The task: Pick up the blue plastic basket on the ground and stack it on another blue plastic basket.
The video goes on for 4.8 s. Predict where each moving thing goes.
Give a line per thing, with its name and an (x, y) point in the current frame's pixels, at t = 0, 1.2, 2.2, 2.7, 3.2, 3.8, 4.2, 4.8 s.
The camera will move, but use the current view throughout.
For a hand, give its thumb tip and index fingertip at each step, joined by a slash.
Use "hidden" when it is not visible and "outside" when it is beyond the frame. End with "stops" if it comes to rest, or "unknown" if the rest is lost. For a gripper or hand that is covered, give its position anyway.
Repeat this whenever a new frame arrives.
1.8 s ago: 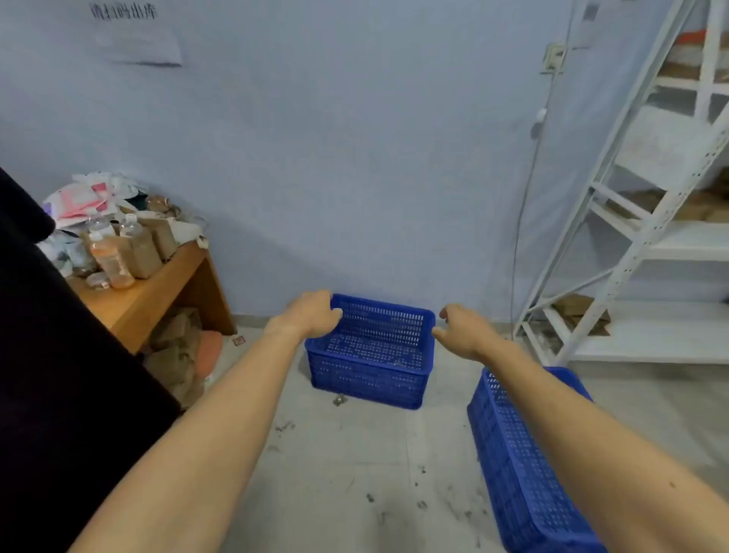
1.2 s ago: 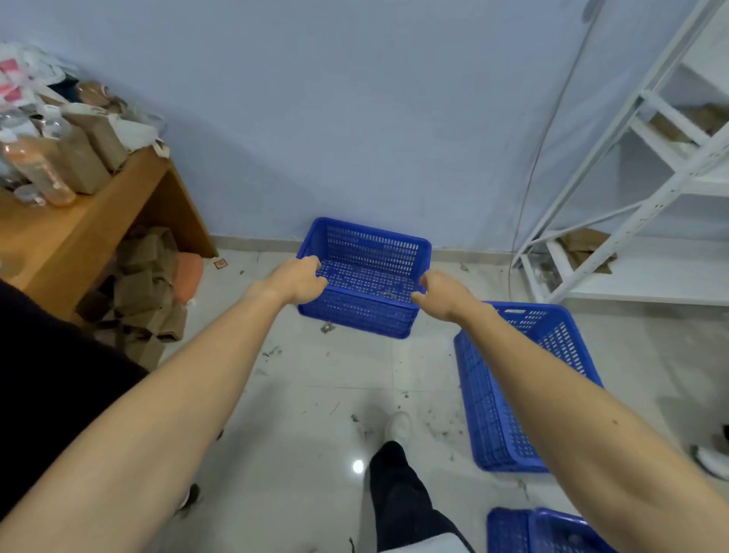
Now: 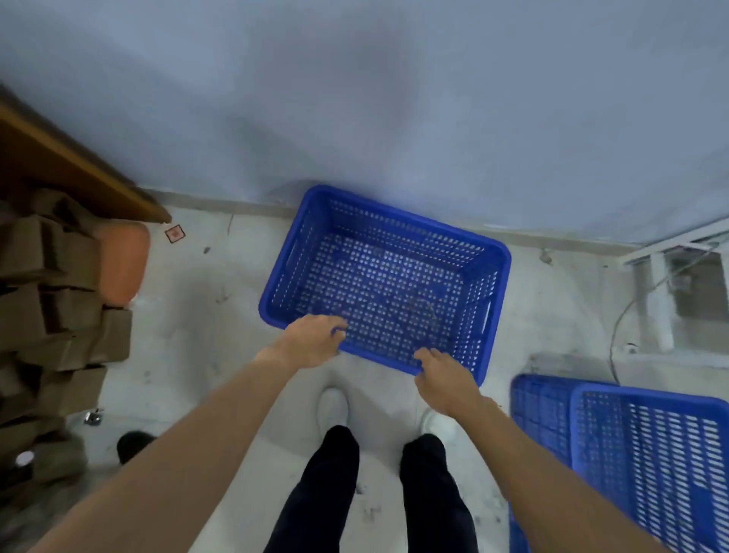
blue perforated plastic basket: (385, 285) (385, 281) (371, 260) stops
blue perforated plastic basket: (627, 468) (627, 468) (627, 468) (627, 468) (627, 468) (627, 468) (586, 471) (575, 464)
left hand: (340, 333)/(343, 330) (362, 331)/(343, 326) (419, 323)/(406, 326) (645, 377)/(613, 388) outside outside (596, 517)/(589, 525) (587, 499)/(572, 489)
right hand: (424, 372)/(420, 363) (416, 361)/(422, 355) (468, 320)/(479, 313) outside outside outside outside outside

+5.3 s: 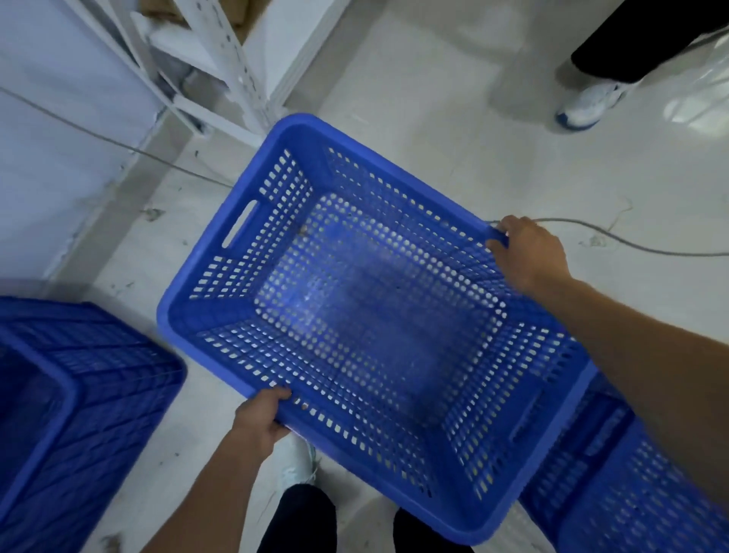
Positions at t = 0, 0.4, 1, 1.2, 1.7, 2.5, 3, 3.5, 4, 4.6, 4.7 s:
blue perforated plastic basket: (376, 319) (387, 343) hidden hidden hidden outside outside outside outside outside outside
left hand: (294, 400)/(289, 393) (108, 476)/(110, 467) unknown
right hand: (494, 240)/(502, 234) (502, 121)/(543, 144) unknown

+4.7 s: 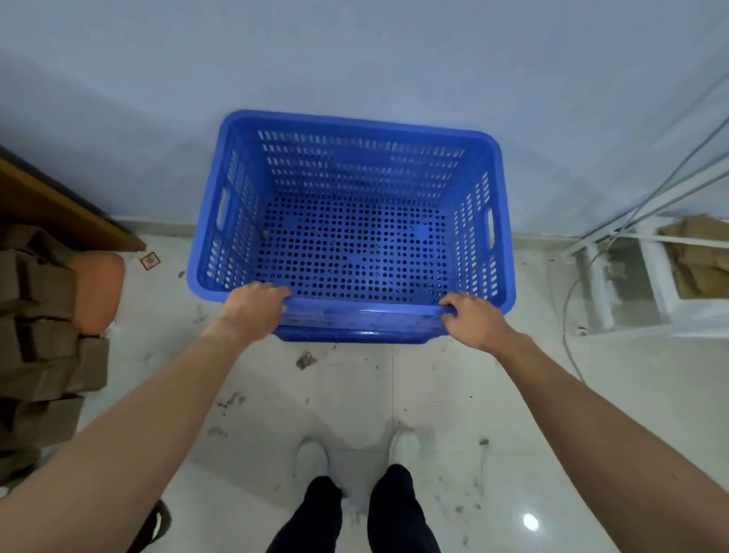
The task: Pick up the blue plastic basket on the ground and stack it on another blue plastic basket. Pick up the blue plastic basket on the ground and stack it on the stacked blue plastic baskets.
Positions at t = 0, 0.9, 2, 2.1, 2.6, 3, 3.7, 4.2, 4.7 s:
left hand: (279, 301)/(287, 289) (272, 315)/(286, 300) (315, 310)/(307, 294) (315, 309)/(307, 294) (315, 311)/(307, 295) (326, 336)/(325, 320) outside outside outside
right hand: (447, 315)/(442, 305) (464, 317)/(463, 309) (451, 316)/(454, 306) (448, 316)/(455, 309) (450, 315)/(458, 292) (501, 354)/(501, 308) outside outside outside

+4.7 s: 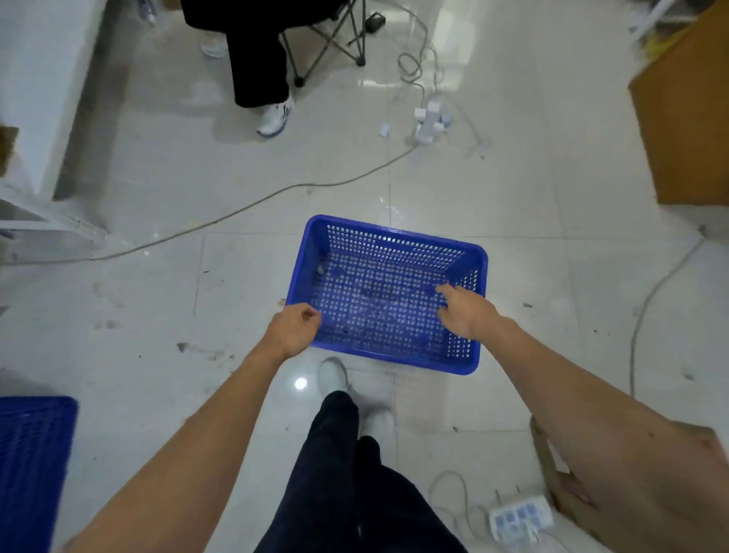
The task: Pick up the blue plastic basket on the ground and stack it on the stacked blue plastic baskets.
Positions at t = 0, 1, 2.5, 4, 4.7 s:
blue perforated plastic basket: (387, 294) (383, 295) (284, 330) outside outside
left hand: (317, 319)/(321, 323) (350, 343)/(350, 351) (176, 509)/(180, 502) outside outside
right hand: (439, 307)/(438, 287) (420, 248)/(423, 237) (240, 160)/(261, 154) unknown

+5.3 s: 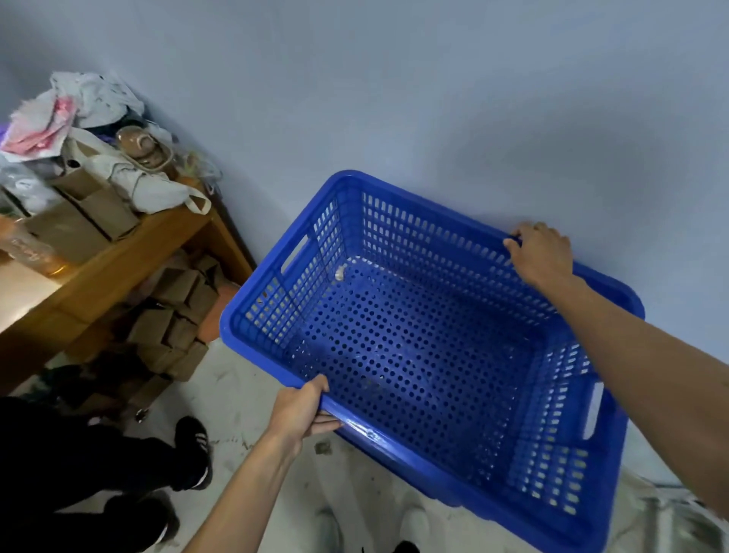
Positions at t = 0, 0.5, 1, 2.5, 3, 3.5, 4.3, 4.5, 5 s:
blue perforated plastic basket: (424, 356) (425, 351) (441, 354) (402, 358) (400, 359) (401, 363) stops
left hand: (329, 389)/(337, 395) (319, 378)/(329, 387) (326, 370)/(343, 387) (310, 390)/(315, 363) (289, 368)/(301, 359) (282, 367)/(298, 358) (276, 351)/(301, 342) (275, 356)/(299, 345) (275, 356)/(297, 347)
right hand: (511, 240)/(520, 240) (506, 229)/(515, 232) (510, 230)/(518, 234) (461, 425)/(470, 439) (476, 491)/(488, 476) (476, 488)/(489, 488) (467, 477)/(491, 474) stops

